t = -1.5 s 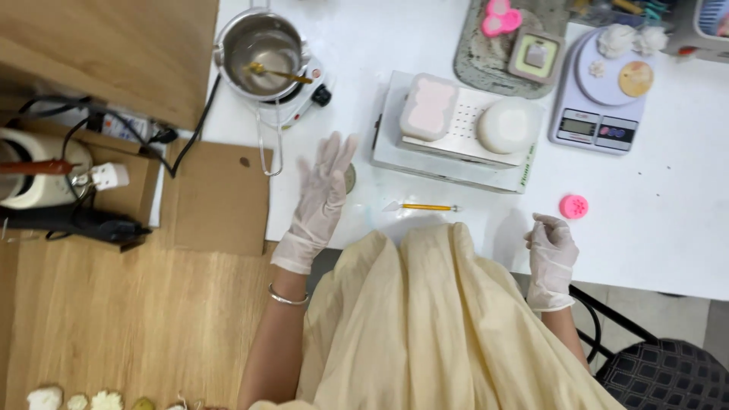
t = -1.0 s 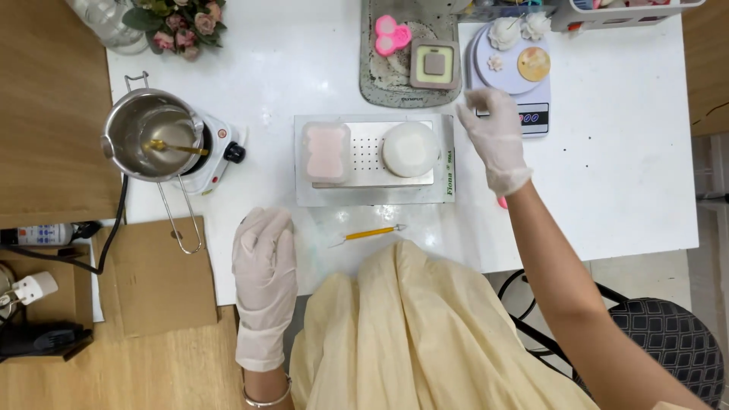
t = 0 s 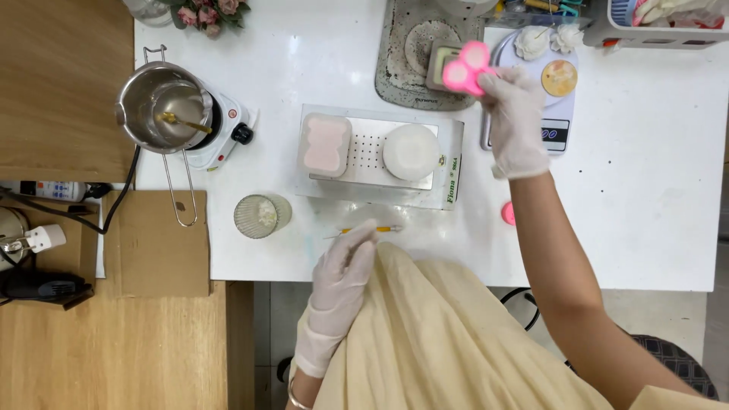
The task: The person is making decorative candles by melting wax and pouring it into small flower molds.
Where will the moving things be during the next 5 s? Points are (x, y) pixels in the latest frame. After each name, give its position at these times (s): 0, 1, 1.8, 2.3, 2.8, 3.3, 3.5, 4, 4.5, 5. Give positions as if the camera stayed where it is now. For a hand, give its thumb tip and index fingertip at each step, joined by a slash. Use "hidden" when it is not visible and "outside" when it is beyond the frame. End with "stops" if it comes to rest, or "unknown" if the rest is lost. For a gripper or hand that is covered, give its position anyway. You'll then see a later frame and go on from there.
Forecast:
pink three-cavity silicone flower mold: (469, 68) (331, 252) (337, 242) stops
yellow-handled craft knife: (367, 230) (363, 241) (348, 237) (348, 238) (352, 243) (358, 243) (358, 244) (361, 244) (355, 242) (348, 239)
left hand: (370, 249)/(371, 226) (321, 258)/(317, 238) (328, 256)/(320, 230) stops
right hand: (482, 77)/(484, 73) (366, 249)/(369, 243) (344, 248)/(337, 235) (349, 249)/(338, 233) (351, 249)/(342, 235) (359, 251)/(349, 241) (357, 249)/(350, 239) (369, 251)/(350, 240) (358, 249)/(352, 237) (356, 243)/(342, 235)

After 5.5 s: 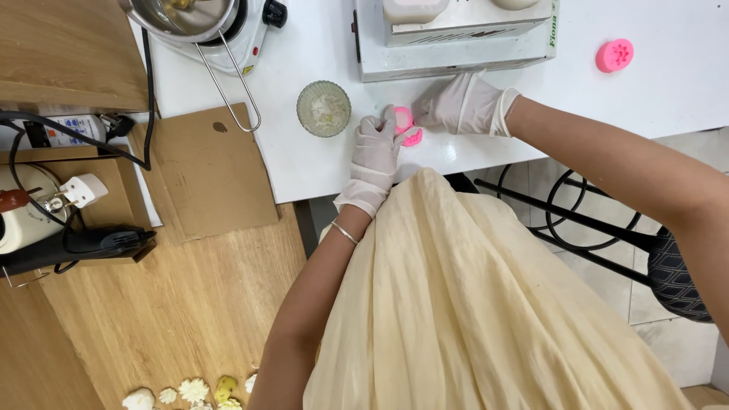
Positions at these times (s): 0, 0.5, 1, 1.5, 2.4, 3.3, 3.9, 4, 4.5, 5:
yellow-handled craft knife: (423, 123) (437, 117) (435, 133) (434, 129) (433, 129) (434, 129) (431, 124) (431, 124) (427, 125) (424, 122)
left hand: (407, 136)/(391, 104) (408, 138)/(392, 109) (400, 133)/(392, 124) stops
right hand: (430, 118)/(421, 111) (439, 125)/(427, 109) (438, 141)/(432, 126) (439, 137)/(430, 125) (433, 136)/(428, 126) (435, 134)/(431, 123) (433, 136)/(426, 122) (434, 136)/(429, 125) (431, 133)/(419, 115) (431, 131)/(420, 118)

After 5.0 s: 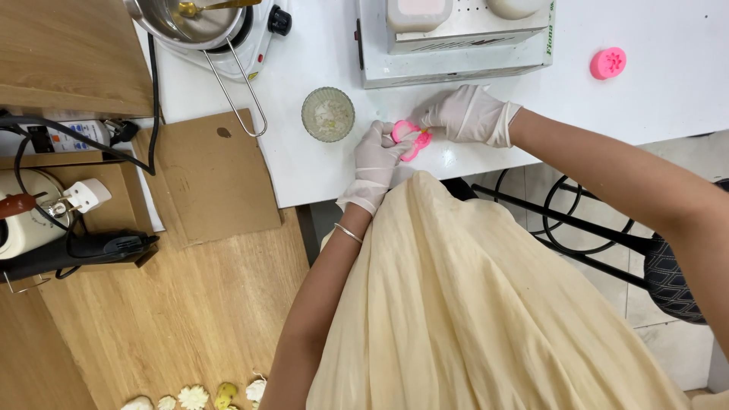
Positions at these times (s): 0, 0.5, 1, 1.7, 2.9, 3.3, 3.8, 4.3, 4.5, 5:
pink three-cavity silicone flower mold: (410, 139) (411, 141) (415, 138) (316, 106) (328, 110) (317, 120) (316, 116) (305, 106) (307, 109) (321, 123)
yellow-handled craft knife: (425, 128) (442, 129) (447, 121) (313, 144) hidden (337, 123) (340, 115) (332, 96) (336, 104) (349, 104)
left hand: (411, 143)/(397, 131) (408, 142)/(397, 132) (407, 138)/(398, 123) (315, 132)/(317, 118) (336, 131)/(318, 96) (324, 133)/(315, 105) (320, 125)/(320, 100) (306, 115)/(306, 83) (305, 118)/(309, 90) (318, 132)/(304, 92)
right hand: (432, 136)/(421, 124) (428, 136)/(431, 128) (429, 131)/(430, 123) (327, 141)/(314, 127) (357, 112)/(337, 86) (342, 131)/(323, 109) (340, 119)/(321, 106) (331, 100)/(325, 89) (346, 108)/(324, 100) (352, 113)/(339, 102)

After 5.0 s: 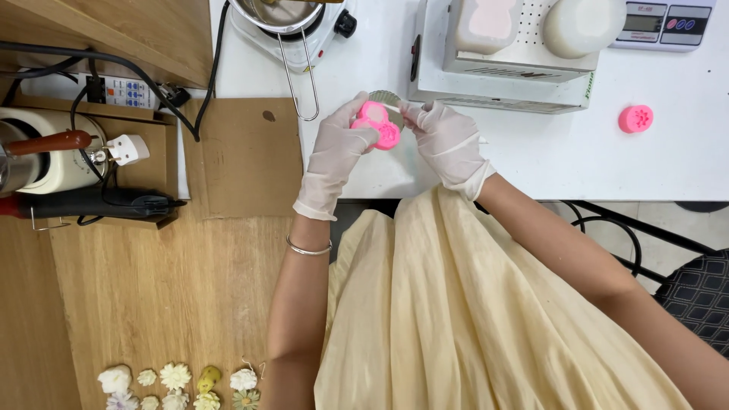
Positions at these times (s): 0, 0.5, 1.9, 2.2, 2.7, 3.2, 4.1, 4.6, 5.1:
pink three-cavity silicone flower mold: (376, 125) (377, 129) (384, 121) (394, 118) (390, 112) (387, 116) (389, 116) (398, 120) (389, 116)
left hand: (373, 133)/(365, 95) (378, 139)/(371, 102) (376, 115)/(388, 102) (373, 109)/(388, 98) (374, 112)/(382, 87) (371, 115)/(376, 92) (373, 116)/(378, 92) (378, 114)/(390, 99) (370, 110)/(384, 94)
right hand: (409, 122)/(399, 110) (413, 122)/(403, 103) (426, 128)/(400, 98) (416, 117)/(406, 91) (415, 120)/(407, 80) (410, 123)/(402, 83) (415, 121)/(404, 80) (423, 126)/(408, 85) (415, 124)/(400, 83)

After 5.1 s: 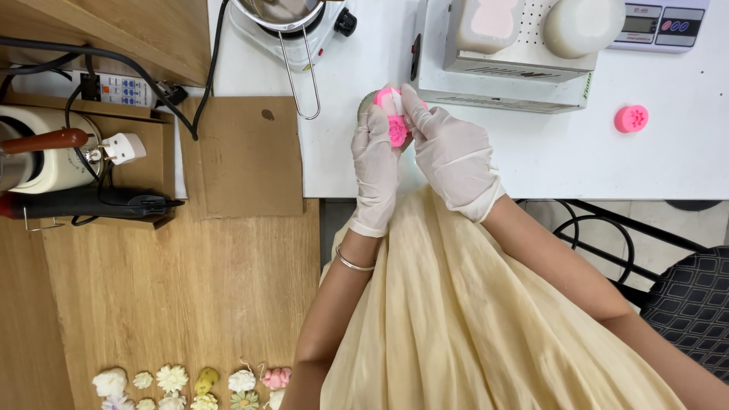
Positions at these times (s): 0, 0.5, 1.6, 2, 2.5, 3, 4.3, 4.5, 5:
pink three-cavity silicone flower mold: (392, 116) (396, 120) (374, 122) (374, 132) (372, 133) (368, 130) (386, 145) (378, 143) (386, 138)
yellow-handled craft knife: (406, 117) (408, 123) (415, 104) (405, 124) (398, 133) (391, 138) (411, 122) (392, 145) (431, 132)
left hand: (373, 111)/(386, 95) (375, 108)/(394, 105) (383, 127)/(379, 113) (381, 140)/(381, 131) (382, 137)/(383, 128) (378, 140)/(377, 129) (394, 162)/(394, 140) (390, 158)/(388, 142) (381, 129)/(388, 120)
right hand: (419, 125)/(404, 84) (427, 134)/(409, 88) (406, 112)/(403, 101) (402, 130)/(398, 118) (407, 139)/(401, 129) (402, 142)/(394, 131) (423, 132)/(410, 115) (414, 149)/(395, 130) (441, 147)/(430, 125)

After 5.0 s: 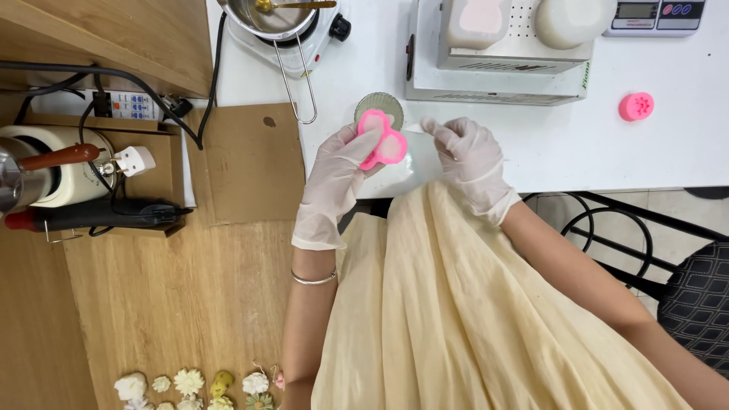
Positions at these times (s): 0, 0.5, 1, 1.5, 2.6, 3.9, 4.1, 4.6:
pink three-cavity silicone flower mold: (379, 140) (438, 119) (540, 97) (584, 63) (575, 84) (586, 96) (602, 89) (601, 84)
yellow-handled craft knife: (431, 131) (466, 150) (466, 150) (466, 150) (466, 150) hidden hidden hidden
small pale pink wax flower: (391, 147) (455, 114) (565, 95) (618, 59) (628, 86) hidden hidden hidden
left hand: (373, 132)/(381, 122) (437, 117)/(426, 108) (531, 85)/(536, 79) (583, 62)/(564, 61) (575, 83)/(561, 68) (573, 77)/(581, 82) (602, 76)/(591, 74) (621, 75)/(602, 69)
right hand: (437, 145)/(424, 124) (491, 108)/(473, 106) (596, 81)/(565, 90) (620, 62)/(641, 36) (637, 88)/(628, 87) (626, 86)/(637, 64) (618, 97)/(622, 69) (617, 90)/(618, 64)

